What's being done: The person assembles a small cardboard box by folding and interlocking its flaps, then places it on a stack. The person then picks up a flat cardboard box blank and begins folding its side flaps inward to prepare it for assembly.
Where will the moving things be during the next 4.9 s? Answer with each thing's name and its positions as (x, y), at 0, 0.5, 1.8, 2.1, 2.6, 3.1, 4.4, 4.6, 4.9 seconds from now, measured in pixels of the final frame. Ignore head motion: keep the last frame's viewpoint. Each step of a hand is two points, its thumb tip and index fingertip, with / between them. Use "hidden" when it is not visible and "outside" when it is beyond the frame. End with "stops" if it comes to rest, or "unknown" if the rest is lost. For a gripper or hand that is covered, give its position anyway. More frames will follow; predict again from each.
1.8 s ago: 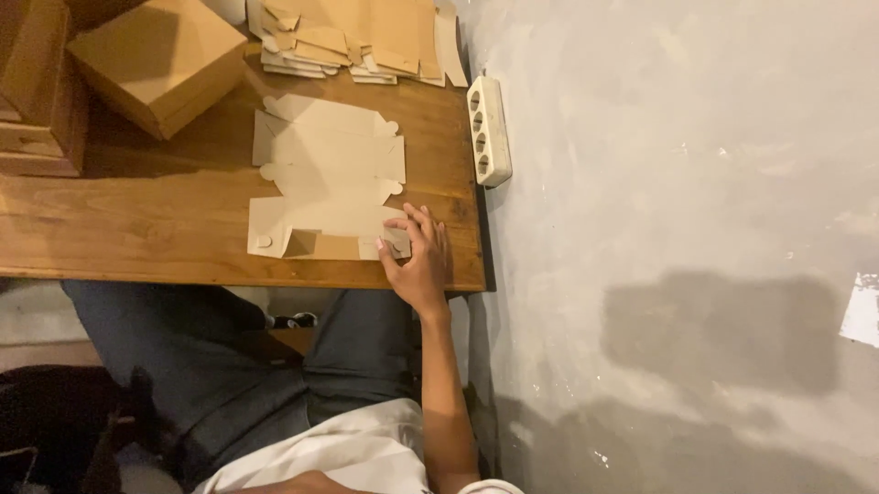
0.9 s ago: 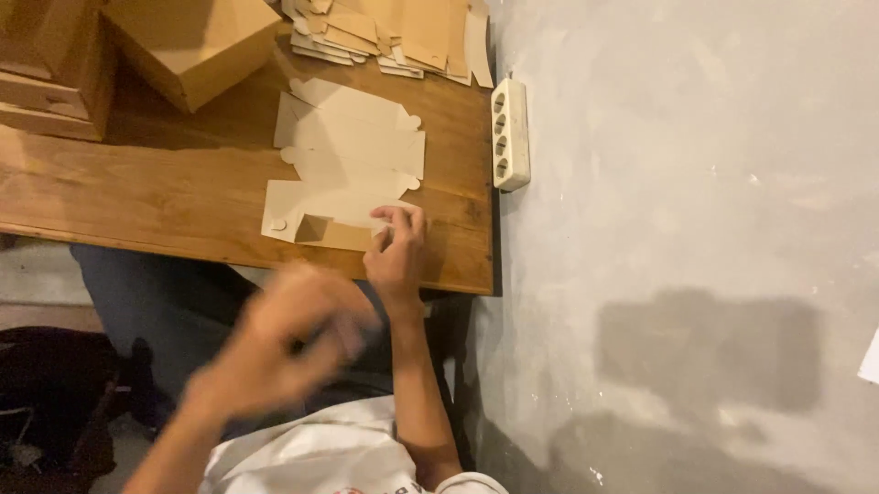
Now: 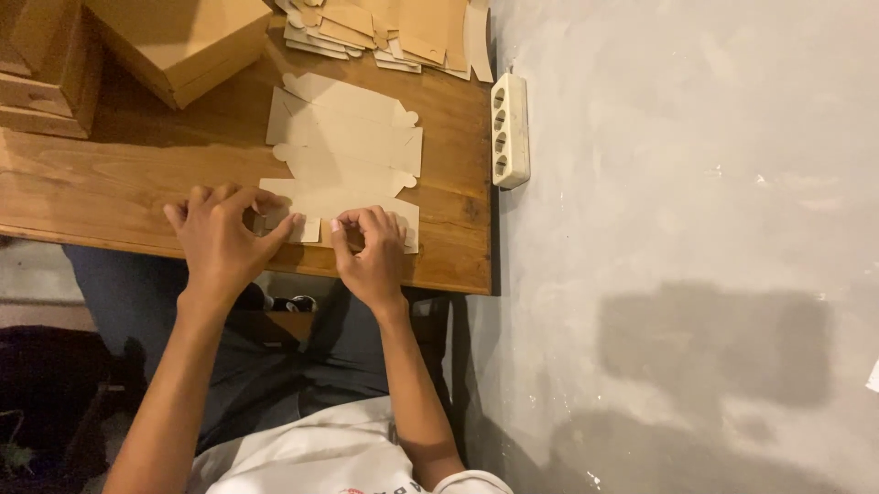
left hand: (290, 222)/(276, 210) (274, 247)/(281, 242) (363, 253)/(380, 207) (361, 253)/(378, 206) (379, 256)/(388, 221) (378, 258)/(390, 222) (378, 258)/(386, 228) stops
right hand: (333, 221)/(338, 227) (394, 260)/(394, 243) (407, 243)/(425, 223) (408, 234)/(417, 219) (399, 248)/(403, 238) (393, 204)/(426, 183) (393, 202)/(404, 209) (393, 208)/(403, 216) (394, 242)/(404, 252)

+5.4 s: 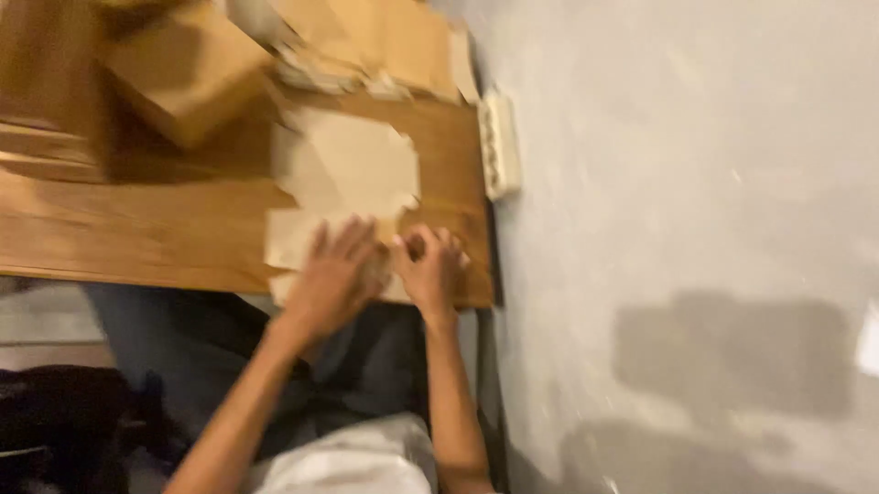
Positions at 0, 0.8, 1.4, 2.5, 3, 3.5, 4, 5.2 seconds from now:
left hand: (382, 282)/(384, 247) (389, 270)/(388, 244) (387, 271)/(384, 241) (323, 276)/(321, 239) (306, 256)/(299, 211) (308, 238)/(276, 167) (308, 259)/(268, 191) (307, 258)/(284, 211)
right hand: (398, 239)/(409, 246) (400, 257)/(407, 266) (397, 234)/(404, 243) (341, 235)/(352, 246) (331, 246)/(353, 248) (332, 246)/(352, 249) (334, 247)/(353, 251) (341, 245)/(354, 248)

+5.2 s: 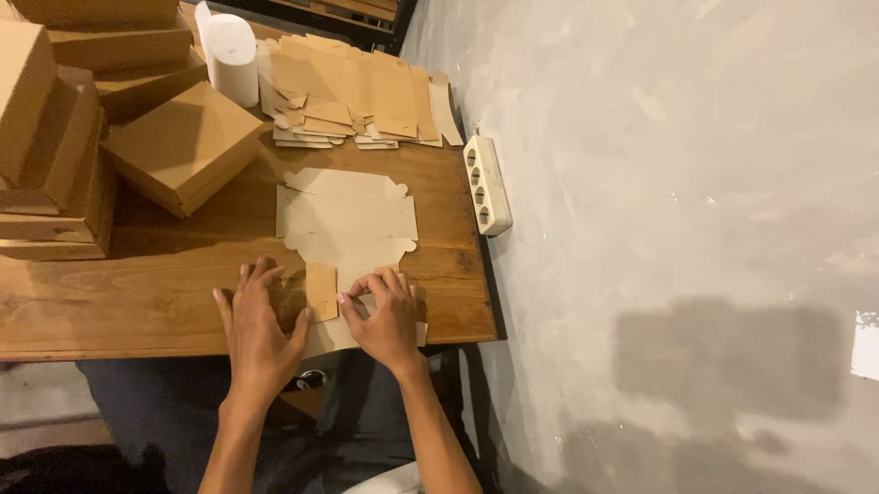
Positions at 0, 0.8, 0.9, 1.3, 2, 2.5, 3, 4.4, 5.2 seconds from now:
flat die-cut cardboard box blank: (350, 261) (351, 262) (351, 262) (351, 260) (356, 268) (342, 302) (324, 313) stops
left hand: (307, 312)/(282, 268) (305, 280)/(283, 245) (304, 289)/(282, 254) (307, 310)/(284, 280) (305, 303)/(316, 273) (284, 302)/(265, 302) (335, 302)/(280, 248) (371, 319)/(367, 283) (369, 320)/(365, 286)
right hand: (340, 296)/(354, 298) (343, 298)/(355, 299) (343, 298)/(354, 299) (343, 297)/(355, 299) (430, 302)/(414, 278) (435, 291)/(435, 288) (383, 263)/(383, 265) (371, 256)/(386, 256) (372, 262)/(387, 256)

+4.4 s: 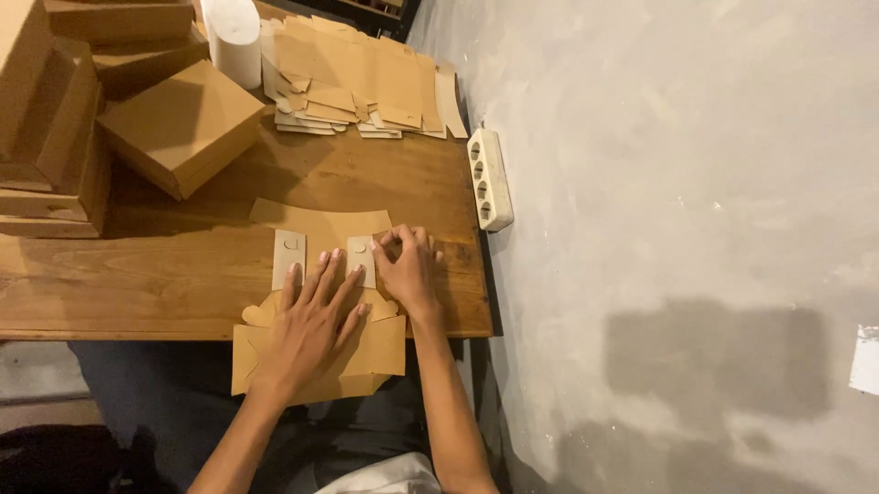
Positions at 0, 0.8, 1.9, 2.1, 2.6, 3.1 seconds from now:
left hand: (369, 311)/(365, 275) (366, 312)/(364, 277) (347, 314)/(303, 251) (328, 306)/(286, 246) (284, 287)/(273, 259) (278, 259)/(248, 242)
right hand: (371, 247)/(385, 248) (371, 254)/(387, 248) (372, 242)/(369, 235) (322, 248)/(344, 244) (309, 262)/(341, 242) (312, 262)/(339, 243)

